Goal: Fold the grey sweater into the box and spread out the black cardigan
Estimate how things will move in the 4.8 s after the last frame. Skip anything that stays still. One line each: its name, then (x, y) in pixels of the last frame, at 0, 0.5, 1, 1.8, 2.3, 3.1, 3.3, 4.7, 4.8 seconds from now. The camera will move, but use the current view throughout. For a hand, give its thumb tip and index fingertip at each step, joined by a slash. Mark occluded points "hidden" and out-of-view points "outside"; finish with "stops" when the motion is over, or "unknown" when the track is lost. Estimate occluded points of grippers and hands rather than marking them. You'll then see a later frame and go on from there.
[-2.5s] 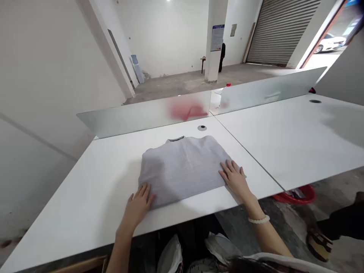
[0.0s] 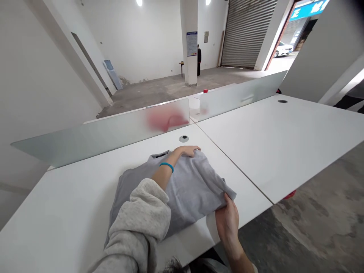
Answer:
grey sweater: (179, 193) (179, 193) (179, 190) (142, 196) (134, 203) (146, 205) (151, 203) (150, 200) (143, 209)
left hand: (191, 157)/(201, 153) (206, 176)/(214, 183) unknown
right hand: (226, 191)/(223, 184) (226, 191)/(223, 183) (224, 188)/(221, 181) (114, 238)/(102, 224) (142, 235)/(131, 218) (189, 216)/(173, 202) (180, 213)/(171, 200) (143, 255)/(137, 237) (156, 229)/(152, 215)

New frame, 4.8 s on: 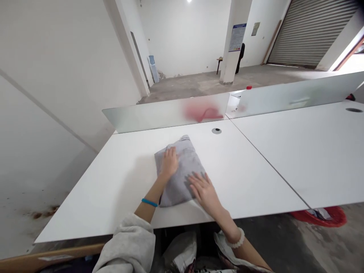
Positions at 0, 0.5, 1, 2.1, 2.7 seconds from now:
grey sweater: (181, 171) (181, 171) (181, 174) (181, 176) (188, 185)
left hand: (176, 157)/(175, 148) (182, 162)/(178, 154) (179, 175)/(178, 167) (165, 195)/(162, 188) unknown
right hand: (190, 188)/(186, 179) (200, 184)/(198, 175) (200, 189)/(198, 179) (203, 182)/(205, 171) (216, 192)/(216, 192)

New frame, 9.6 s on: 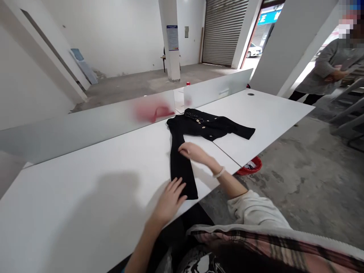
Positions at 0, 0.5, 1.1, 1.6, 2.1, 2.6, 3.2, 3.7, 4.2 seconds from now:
black cardigan with gold buttons: (196, 127) (195, 128) (183, 147) (182, 149) (168, 154) (168, 160) (166, 163) (163, 157) (146, 146)
left hand: (185, 193)/(186, 183) (170, 197)/(171, 195) (109, 216)/(109, 212) (168, 175)/(167, 177) (123, 173)/(120, 168) (150, 182)/(151, 176) (141, 138)/(140, 137) (124, 133)/(124, 134) (47, 113)/(47, 113)
right hand: (181, 153)/(179, 153) (202, 141)/(200, 138) (180, 167)/(175, 164) (197, 155)/(196, 154) (194, 161)/(190, 155) (197, 161)/(194, 157) (170, 132)/(167, 128) (178, 117)/(178, 118) (183, 102)/(181, 102)

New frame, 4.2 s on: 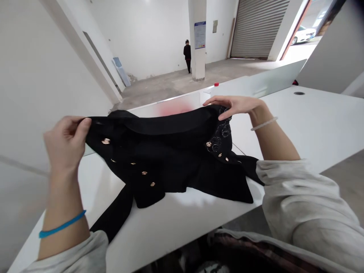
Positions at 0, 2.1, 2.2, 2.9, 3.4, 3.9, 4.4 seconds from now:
black cardigan with gold buttons: (171, 155) (172, 182) (169, 178) (166, 176) (168, 177) (169, 176) (171, 178)
right hand: (214, 109)/(211, 109) (177, 125)/(178, 124) (176, 125)/(179, 124) (209, 183)/(221, 184) (230, 170)/(228, 171) (215, 167)/(212, 165) (236, 170)/(241, 166)

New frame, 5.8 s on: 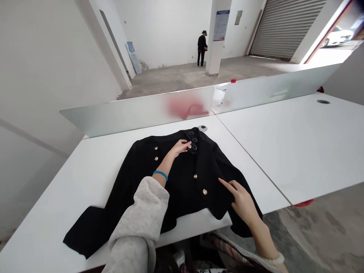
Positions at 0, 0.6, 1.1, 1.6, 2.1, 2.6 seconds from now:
black cardigan with gold buttons: (180, 176) (178, 174) (169, 176) (170, 172) (171, 178) (176, 182)
left hand: (192, 144)/(190, 143) (174, 141)/(175, 140) (209, 217)/(214, 200) (184, 204)/(191, 200) (137, 221)/(133, 218) (144, 231)/(138, 218)
right hand: (238, 198)/(220, 178) (235, 203)/(224, 191) (249, 197)/(253, 197) (297, 163)/(281, 154) (222, 191)/(225, 195) (232, 184)/(234, 179)

